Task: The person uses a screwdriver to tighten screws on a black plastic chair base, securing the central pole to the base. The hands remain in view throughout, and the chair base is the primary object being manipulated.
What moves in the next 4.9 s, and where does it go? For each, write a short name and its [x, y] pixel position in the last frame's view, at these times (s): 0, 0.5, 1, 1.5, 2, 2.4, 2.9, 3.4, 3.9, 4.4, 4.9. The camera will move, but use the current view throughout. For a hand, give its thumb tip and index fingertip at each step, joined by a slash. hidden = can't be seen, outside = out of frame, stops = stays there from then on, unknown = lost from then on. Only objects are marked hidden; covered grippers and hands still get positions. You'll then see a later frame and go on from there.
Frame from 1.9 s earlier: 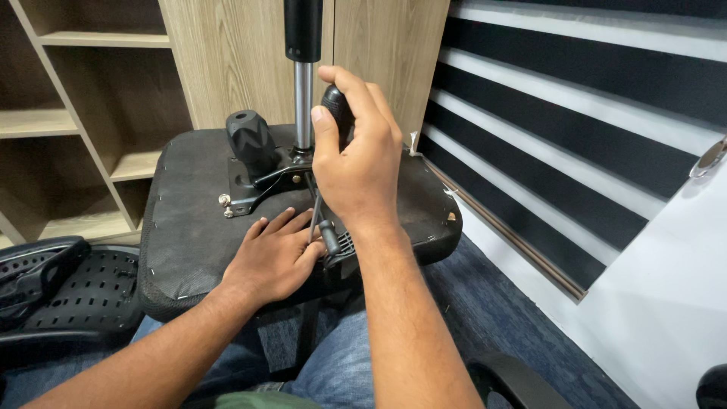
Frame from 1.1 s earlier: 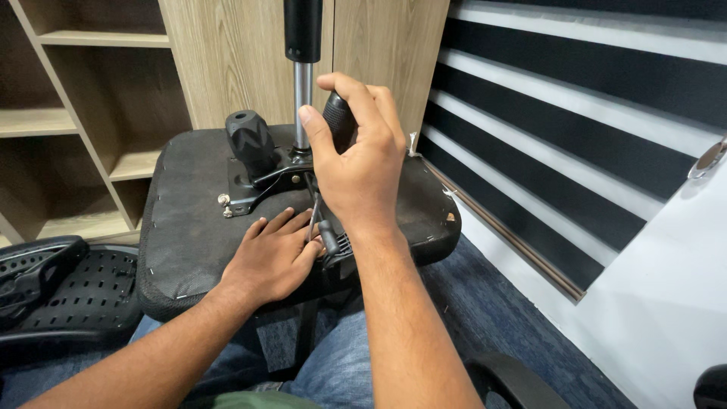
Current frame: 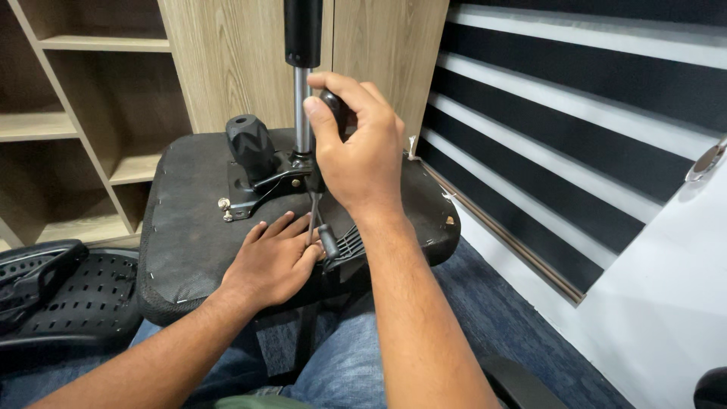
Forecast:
right hand: [309, 102]/[311, 79] [307, 106]/[304, 77] [307, 127]/[311, 69] [321, 121]/[325, 74] [319, 110]/[312, 79] [288, 114]/[307, 92] [305, 115]/[318, 87] [322, 117]/[323, 79] [304, 119]/[300, 76] [305, 116]/[299, 76] [305, 116]/[307, 90]

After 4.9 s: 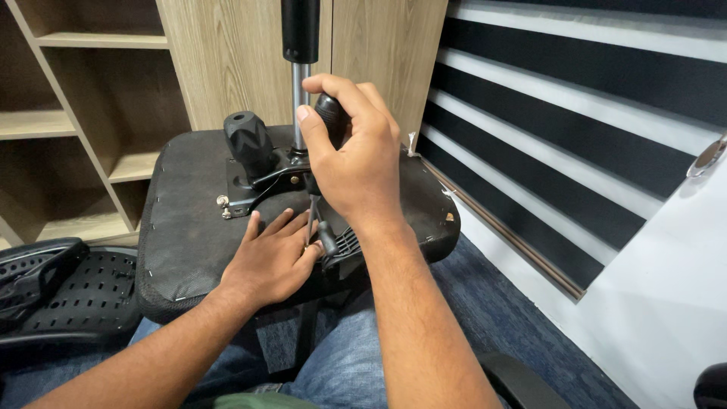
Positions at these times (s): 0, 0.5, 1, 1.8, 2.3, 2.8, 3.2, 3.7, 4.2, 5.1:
right hand: [304, 111]/[306, 84] [307, 114]/[310, 85] [303, 116]/[304, 77] [308, 113]/[323, 87] [305, 122]/[315, 92] [298, 118]/[306, 80] [295, 116]/[293, 67] [294, 112]/[304, 69] [300, 126]/[311, 88] [313, 122]/[313, 81]

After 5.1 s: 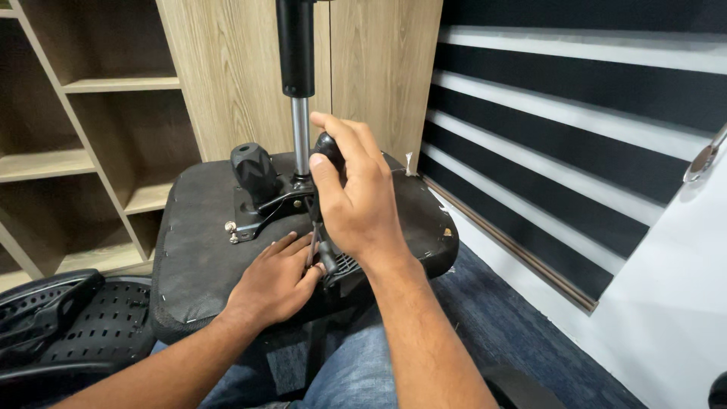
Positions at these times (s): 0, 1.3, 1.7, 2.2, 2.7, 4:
right hand: [316, 153]/[314, 118] [280, 148]/[279, 114] [296, 141]/[289, 97] [296, 144]/[292, 104] [283, 144]/[291, 115] [307, 139]/[298, 108]

